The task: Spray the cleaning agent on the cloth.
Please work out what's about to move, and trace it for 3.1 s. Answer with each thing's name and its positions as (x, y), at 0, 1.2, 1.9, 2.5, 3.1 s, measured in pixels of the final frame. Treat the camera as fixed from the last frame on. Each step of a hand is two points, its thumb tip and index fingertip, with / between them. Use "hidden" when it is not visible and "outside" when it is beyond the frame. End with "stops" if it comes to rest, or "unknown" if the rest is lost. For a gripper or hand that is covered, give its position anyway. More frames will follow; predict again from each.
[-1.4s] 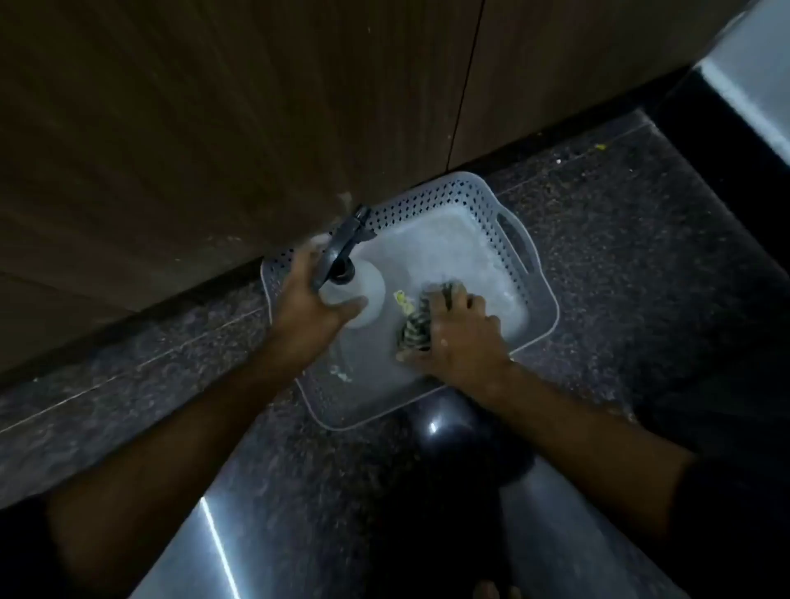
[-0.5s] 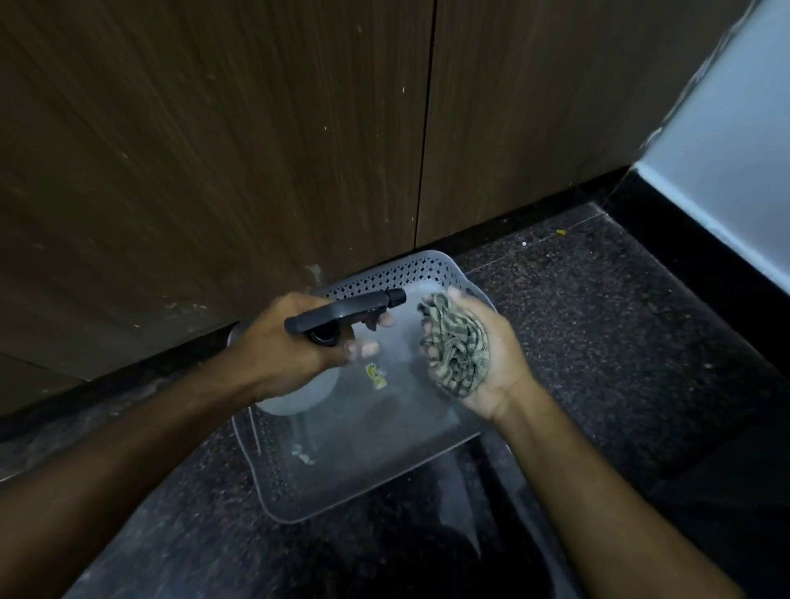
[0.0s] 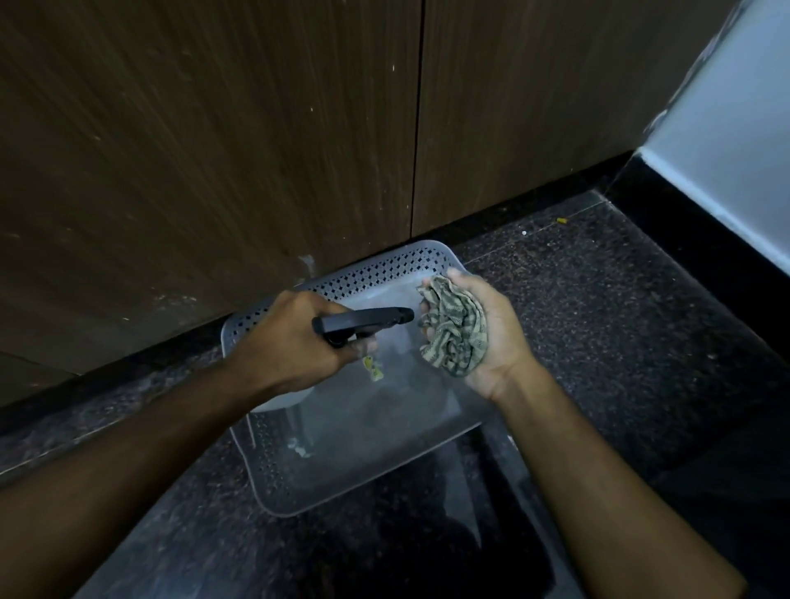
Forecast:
white spray bottle with black trigger: (309, 361) (302, 395) (295, 384) (300, 390) (302, 402)
left hand: (380, 342)/(376, 339) (392, 365)/(377, 371) (368, 321)/(351, 341) (376, 328)/(350, 348) (378, 362)/(343, 378)
right hand: (445, 274)/(426, 285) (455, 259)/(438, 277) (450, 267)/(433, 282) (443, 268)/(432, 289) (441, 268)/(432, 288)

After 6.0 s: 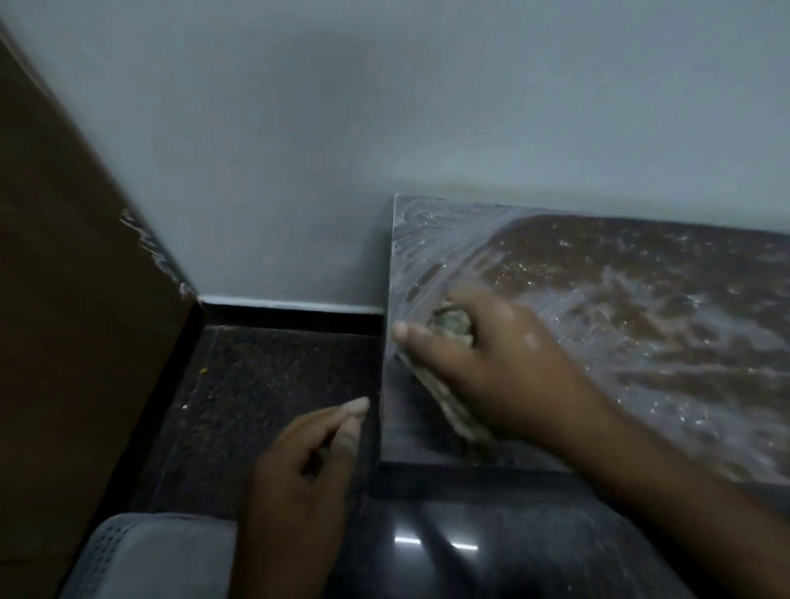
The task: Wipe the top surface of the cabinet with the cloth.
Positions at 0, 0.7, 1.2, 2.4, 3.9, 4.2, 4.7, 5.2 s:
green checkered cloth: (444, 371) (408, 383) (380, 420) (378, 430) (541, 425) (569, 392) (558, 424) (571, 399)
left hand: (358, 421)/(370, 399) (374, 400)/(386, 378) (347, 408)/(367, 391) (354, 412)/(374, 395) (511, 396)/(508, 373) (525, 407)/(523, 393) (519, 418)/(503, 396) (541, 394)/(538, 393)
right hand: (395, 326)/(447, 354) (399, 408)/(408, 347) (401, 448)/(391, 392) (398, 453)/(377, 416) (557, 448)/(546, 395) (581, 411)/(577, 363) (573, 442)/(559, 389) (589, 416)/(575, 363)

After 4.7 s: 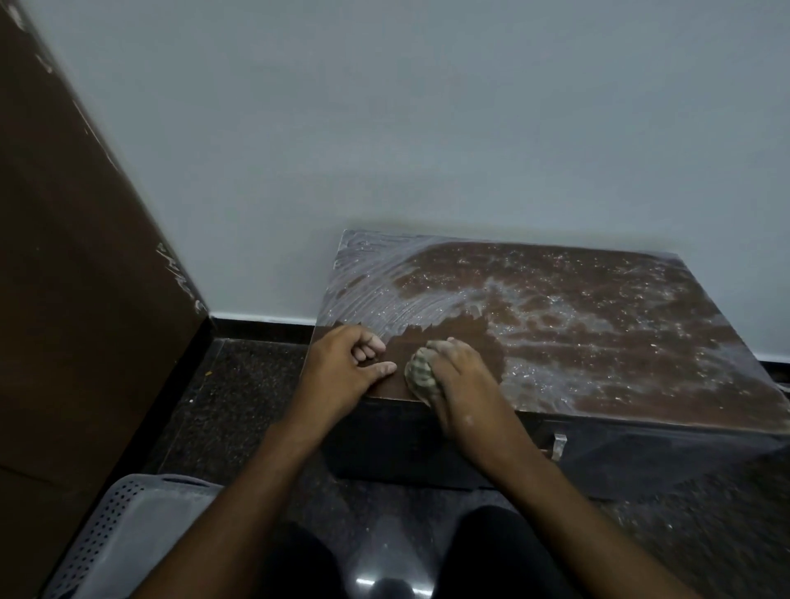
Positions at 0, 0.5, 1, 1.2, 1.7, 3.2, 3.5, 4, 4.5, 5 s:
green checkered cloth: (422, 374) (437, 360) (464, 356) (436, 385) (437, 380) (353, 364) (300, 361) (299, 376) (479, 335) (469, 373)
left hand: (394, 369)/(382, 352) (409, 352)/(403, 349) (406, 375)/(390, 367) (415, 371)/(409, 364) (422, 353)/(427, 340) (281, 364)/(294, 336) (277, 357)/(292, 336) (276, 355)/(294, 332) (415, 362)/(425, 352) (442, 361)/(451, 351)
right hand: (431, 386)/(424, 350) (449, 372)/(440, 335) (474, 364)/(468, 335) (450, 401)/(439, 365) (446, 395)/(438, 361) (370, 378)/(358, 343) (314, 370)/(308, 345) (303, 382)/(296, 357) (481, 341)/(480, 321) (478, 380)/(470, 350)

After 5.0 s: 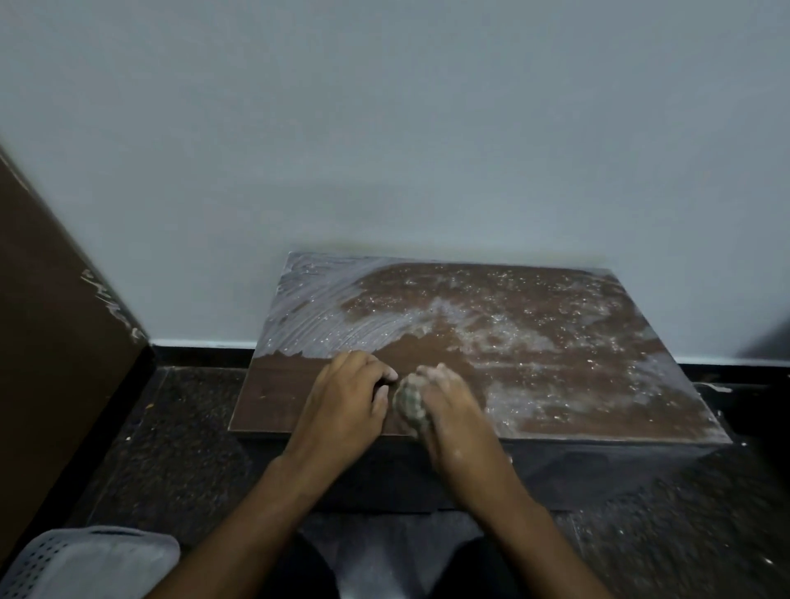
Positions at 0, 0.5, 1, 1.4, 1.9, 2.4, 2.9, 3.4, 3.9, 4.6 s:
green checkered cloth: (411, 400) (411, 412) (419, 415) (417, 406) (416, 363) (404, 347) (394, 356) (395, 338) (367, 347) (386, 343)
left hand: (384, 390)/(393, 378) (392, 379)/(398, 368) (402, 372)/(408, 361) (391, 371)/(400, 362) (396, 359)/(400, 349) (386, 356)/(383, 353) (369, 358)/(372, 349) (356, 360)/(366, 351) (345, 351)/(351, 346) (343, 357)/(351, 348)
right hand: (420, 408)/(413, 376) (421, 420)/(409, 386) (433, 425)/(416, 388) (426, 416)/(416, 380) (422, 367)/(416, 340) (409, 349)/(406, 329) (399, 360)/(396, 337) (400, 345)/(396, 324) (369, 352)/(365, 338) (391, 347)/(388, 320)

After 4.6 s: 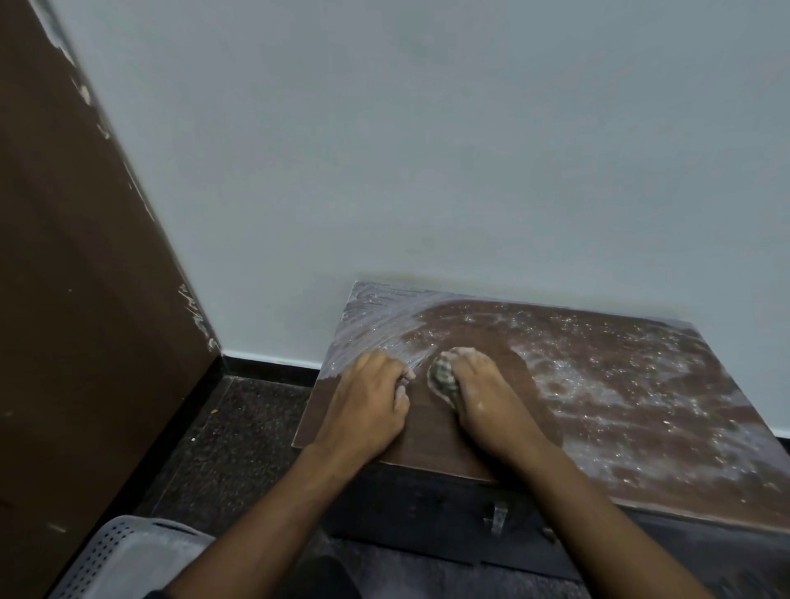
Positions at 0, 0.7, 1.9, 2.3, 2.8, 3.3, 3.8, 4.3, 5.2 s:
green checkered cloth: (443, 377) (461, 423) (427, 335) (399, 390) (390, 388) (351, 404) (326, 361) (341, 351) (426, 353)
left hand: (403, 387)/(411, 379) (429, 399)/(438, 391) (400, 356)/(404, 344) (344, 369)/(345, 354) (334, 360)/(332, 339) (318, 361)/(324, 331) (285, 337)/(311, 347) (334, 350)/(335, 343) (413, 346)/(416, 335)
right hand: (448, 382)/(446, 354) (470, 433)/(462, 397) (433, 341)/(432, 320) (410, 399)/(399, 367) (400, 397)/(392, 368) (355, 400)/(349, 383) (334, 357)/(325, 339) (343, 354)/(335, 334) (429, 351)/(424, 340)

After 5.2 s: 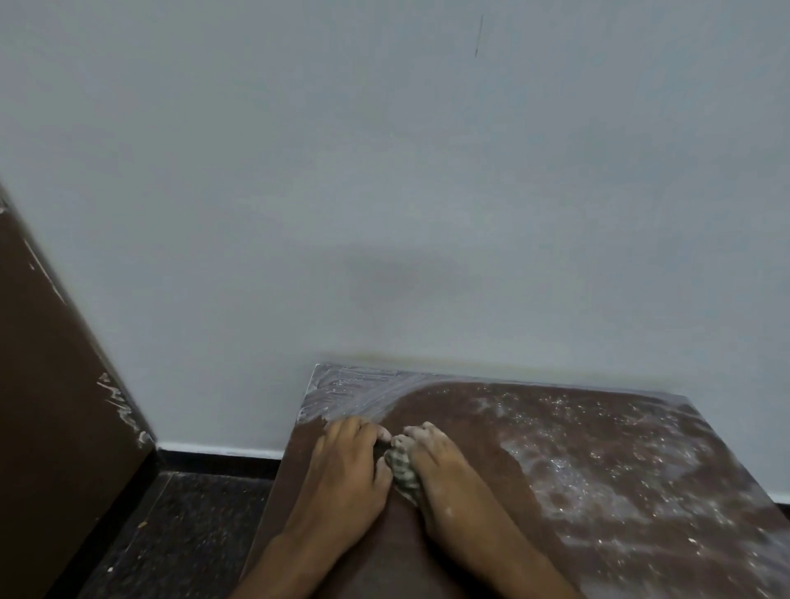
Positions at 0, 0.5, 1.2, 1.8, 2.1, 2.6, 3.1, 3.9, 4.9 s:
green checkered cloth: (402, 468) (450, 400) (409, 440) (385, 413) (359, 433) (330, 401) (309, 392) (320, 379) (454, 381)
left hand: (386, 461)/(389, 442) (422, 441)/(421, 413) (396, 446)/(393, 442) (317, 456)/(304, 416) (311, 448)/(300, 410) (283, 428)/(285, 394) (274, 407)/(278, 382) (295, 415)/(288, 392) (374, 401)/(360, 366)
right hand: (406, 469)/(399, 447) (463, 402)/(455, 381) (416, 450)/(408, 419) (397, 413)/(391, 387) (371, 436)/(360, 407) (340, 409)/(334, 378) (319, 398)/(308, 372) (332, 383)/(327, 354) (461, 391)/(464, 362)

